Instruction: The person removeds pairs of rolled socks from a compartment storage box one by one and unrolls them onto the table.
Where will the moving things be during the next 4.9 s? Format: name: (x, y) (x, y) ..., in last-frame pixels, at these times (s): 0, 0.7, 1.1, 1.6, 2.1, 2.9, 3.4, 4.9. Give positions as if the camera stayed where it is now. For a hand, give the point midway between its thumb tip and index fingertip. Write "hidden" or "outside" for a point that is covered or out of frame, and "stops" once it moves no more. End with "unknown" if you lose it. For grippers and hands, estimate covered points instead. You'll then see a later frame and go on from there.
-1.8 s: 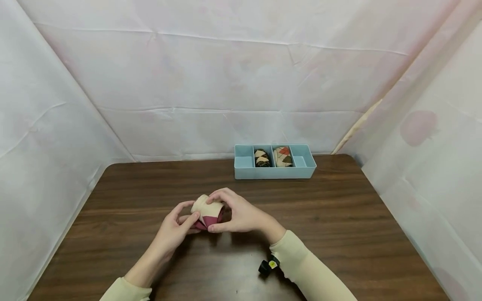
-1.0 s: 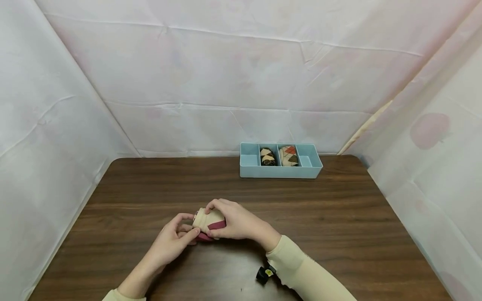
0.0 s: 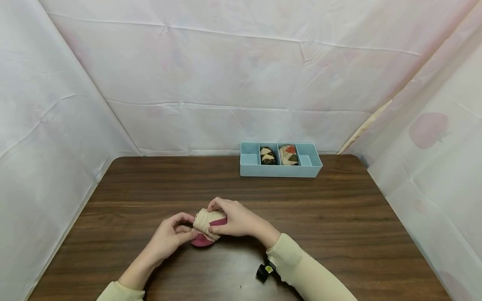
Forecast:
beige sock with purple stripes: (207, 226) (202, 227) (202, 224) (201, 228) (202, 227) (201, 229) (200, 234) (203, 230)
left hand: (194, 231) (189, 236) (191, 233) (190, 238) (188, 242) (189, 238) (188, 245) (189, 240)
right hand: (207, 222) (205, 221) (203, 227) (204, 216) (205, 207) (203, 215) (204, 222) (209, 207)

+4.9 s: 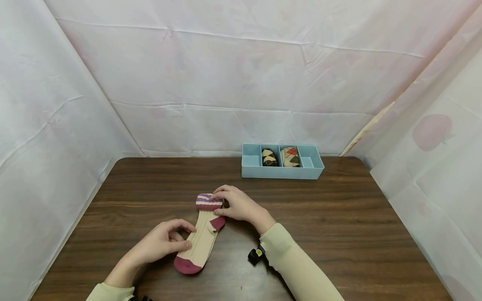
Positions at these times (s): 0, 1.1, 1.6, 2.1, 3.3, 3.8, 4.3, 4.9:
right hand: (210, 208) (213, 200) (212, 189) (212, 193) (213, 194) (212, 177) (212, 180) (213, 181)

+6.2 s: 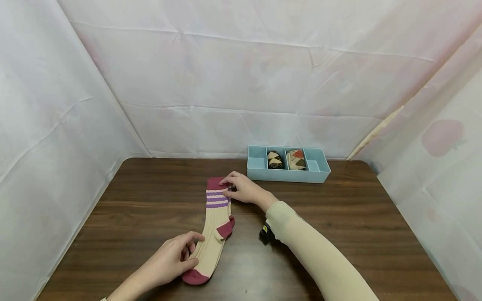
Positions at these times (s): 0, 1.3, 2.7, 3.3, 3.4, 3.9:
beige sock with purple stripes: (214, 229) (213, 230) (186, 225) stops
left hand: (199, 253) (197, 258) (169, 251) stops
right hand: (220, 191) (215, 194) (194, 187) (194, 194) stops

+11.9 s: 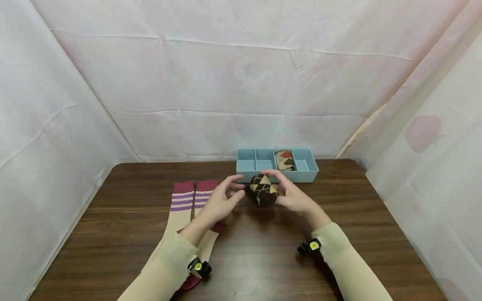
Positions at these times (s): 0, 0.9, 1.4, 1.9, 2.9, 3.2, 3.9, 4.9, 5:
dark brown argyle sock pair: (262, 190) (258, 210) (254, 211) (258, 210) (261, 218) stops
left hand: (242, 184) (244, 207) (242, 208) (245, 209) (247, 218) (248, 222) (251, 229) (252, 234) (252, 233)
right hand: (265, 186) (260, 209) (259, 214) (255, 210) (263, 214) (264, 212) (264, 210) (262, 212) (262, 214)

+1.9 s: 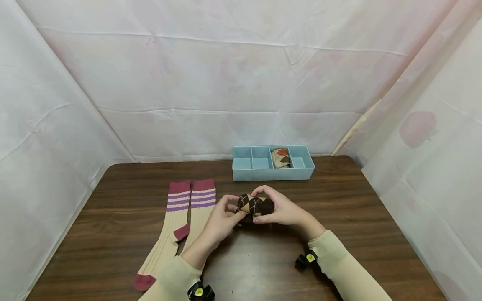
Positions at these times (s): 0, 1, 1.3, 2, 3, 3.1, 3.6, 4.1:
dark brown argyle sock pair: (255, 208) (258, 217) (257, 217) (258, 220) (257, 219) (257, 219) (257, 219) (261, 227)
left hand: (241, 208) (244, 217) (245, 220) (249, 228) (249, 232) (249, 232) (249, 233) (251, 246)
right hand: (252, 209) (260, 212) (261, 210) (261, 209) (259, 211) (259, 212) (260, 213) (263, 202)

